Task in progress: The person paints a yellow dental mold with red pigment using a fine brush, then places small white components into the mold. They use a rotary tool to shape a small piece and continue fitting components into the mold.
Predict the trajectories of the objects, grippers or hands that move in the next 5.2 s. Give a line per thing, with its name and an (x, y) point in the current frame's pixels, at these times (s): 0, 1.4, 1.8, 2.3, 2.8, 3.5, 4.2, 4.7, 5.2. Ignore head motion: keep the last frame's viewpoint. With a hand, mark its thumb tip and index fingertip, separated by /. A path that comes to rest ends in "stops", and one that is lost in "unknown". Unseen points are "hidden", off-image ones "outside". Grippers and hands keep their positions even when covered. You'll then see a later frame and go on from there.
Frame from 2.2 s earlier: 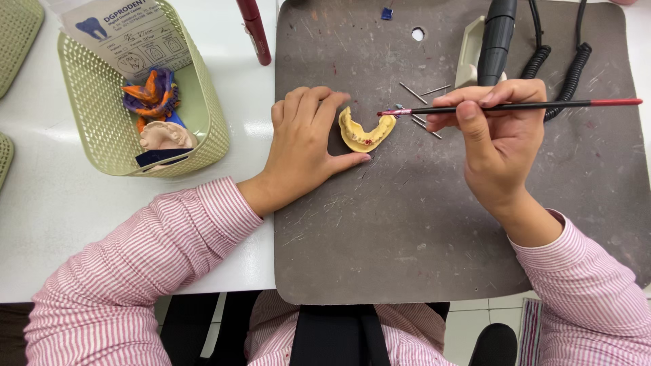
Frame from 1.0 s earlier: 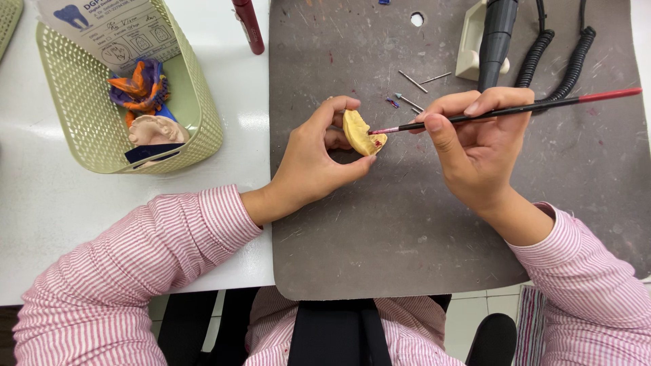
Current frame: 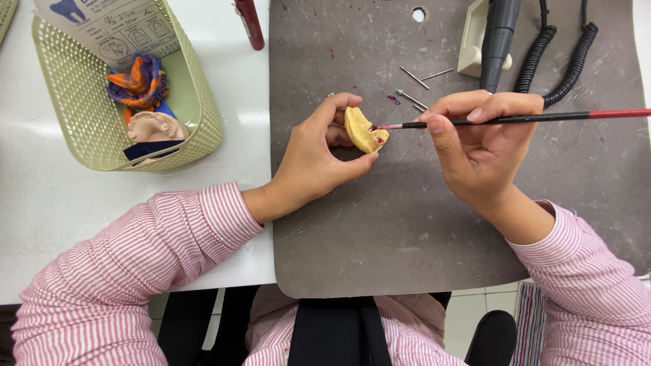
black and red fine paintbrush: (513, 119) (510, 122) (512, 124) (513, 122) (501, 138) (491, 146) (500, 135) (496, 132) (501, 116)
right hand: (439, 122)/(481, 114) (433, 124)/(475, 115) (434, 122)/(480, 114) (434, 121)/(477, 114) (427, 126)/(473, 121) (421, 129)/(463, 129) (428, 122)/(469, 119) (424, 122)/(463, 117) (432, 110)/(474, 103)

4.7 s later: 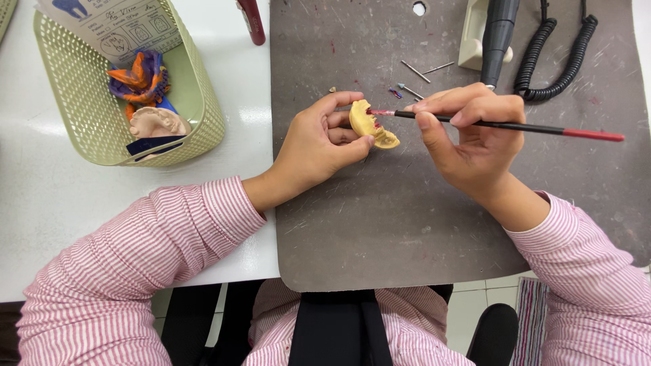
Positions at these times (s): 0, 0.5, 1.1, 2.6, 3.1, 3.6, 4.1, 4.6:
black and red fine paintbrush: (496, 124) (501, 108) (502, 102) (559, 58) (556, 51) (558, 51) (511, 67) (476, 62)
left hand: (368, 141)/(364, 100) (369, 141)/(364, 97) (370, 141)/(366, 97) (378, 166)/(367, 110) (383, 180)/(379, 107) (374, 155)/(365, 93) (368, 122)/(371, 118) (366, 118)/(365, 117)
right hand: (424, 116)/(463, 110) (431, 103)/(473, 96) (434, 106)/(473, 97) (527, 51)/(553, 52) (522, 46)/(544, 48) (522, 52)/(549, 42) (461, 75)/(496, 68) (429, 74)/(462, 69)

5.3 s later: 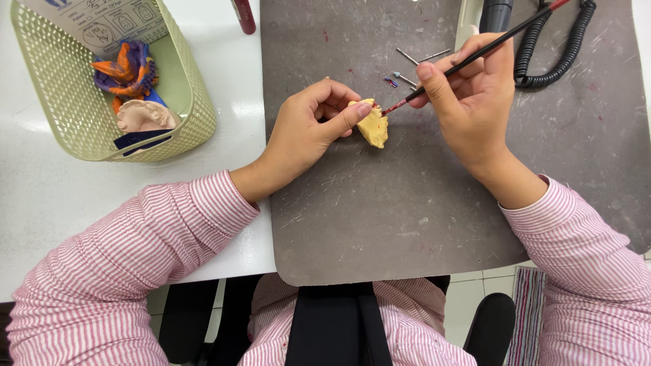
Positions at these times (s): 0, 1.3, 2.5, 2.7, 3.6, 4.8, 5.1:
black and red fine paintbrush: (478, 54) (485, 55) (495, 61) (499, 65) (485, 67) (481, 39) (476, 42)
right hand: (426, 68)/(461, 60) (417, 79)/(451, 70) (421, 79)/(456, 71) (422, 81)/(456, 73) (417, 86)/(449, 78) (437, 64)/(470, 46) (427, 66)/(462, 51)

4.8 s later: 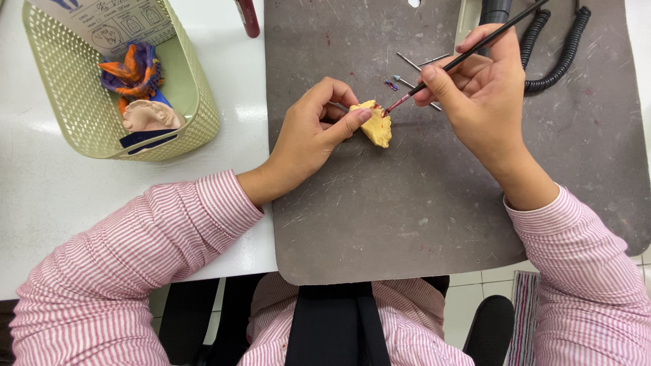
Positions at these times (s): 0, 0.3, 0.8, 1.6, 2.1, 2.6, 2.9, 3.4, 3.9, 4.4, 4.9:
black and red fine paintbrush: (476, 47) (472, 49) (479, 69) (468, 83) (484, 76) (491, 64) (492, 56) (486, 47) stops
right hand: (434, 70)/(465, 53) (424, 72)/(458, 57) (412, 95)/(444, 82) (405, 107)/(431, 87) (413, 97)/(443, 83) (421, 89)/(452, 72) (424, 82)/(454, 72) (428, 70)/(461, 59) (434, 71)/(464, 56) (438, 67)/(461, 35) (435, 76)/(458, 45)

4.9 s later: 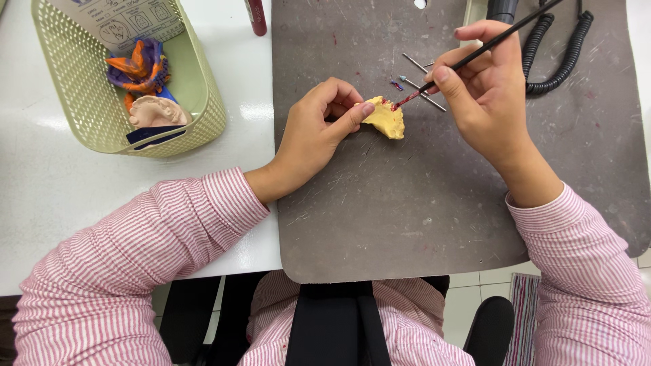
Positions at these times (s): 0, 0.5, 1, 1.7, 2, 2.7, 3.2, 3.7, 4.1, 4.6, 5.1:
black and red fine paintbrush: (488, 45) (489, 45) (479, 41) (506, 35) (515, 37) (530, 121) (529, 141) (531, 142) (532, 133) (533, 121) (533, 111)
left hand: (369, 106)/(360, 107) (369, 107)/(360, 109) (370, 106)/(359, 109) (373, 117)/(363, 100) (390, 144)/(391, 80) (378, 153)/(398, 94) (380, 153)/(398, 93) stops
right hand: (442, 74)/(465, 43) (438, 68)/(465, 41) (436, 67)/(466, 40) (467, 48)/(504, 28) (476, 47)/(515, 28) (457, 118)/(468, 119) (440, 136)/(456, 135) (443, 134)/(460, 135) (446, 130)/(464, 132) (443, 121)/(460, 119) (442, 117)/(456, 115)

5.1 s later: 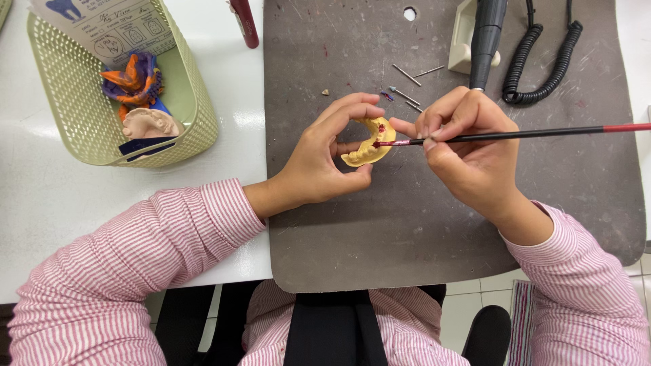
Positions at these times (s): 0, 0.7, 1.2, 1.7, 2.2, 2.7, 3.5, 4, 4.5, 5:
yellow dental mold: (374, 144) (376, 142) (376, 143) (376, 142) (377, 141) (375, 140) (375, 141) (377, 141) (379, 166) (376, 182)
black and red fine paintbrush: (514, 134) (515, 145) (515, 123) (514, 126) (516, 122) (515, 113) (517, 119) (535, 93) (518, 45) (330, 43)
left hand: (369, 168)/(384, 115) (370, 165)/(383, 111) (373, 165)/(382, 111) (372, 166)/(382, 110) (371, 165)/(380, 109) (371, 164)/(380, 107) (371, 164)/(380, 109) (373, 162)/(382, 109) (380, 198)/(390, 136) (371, 210)/(385, 151)
right hand: (427, 138)/(439, 138) (424, 137)/(440, 139) (432, 124)/(447, 123) (430, 127)/(447, 127) (438, 119)/(454, 117) (430, 120)/(443, 121) (427, 124)/(441, 120) (465, 100)/(478, 89) (498, 58)/(480, 27) (343, 37)/outside

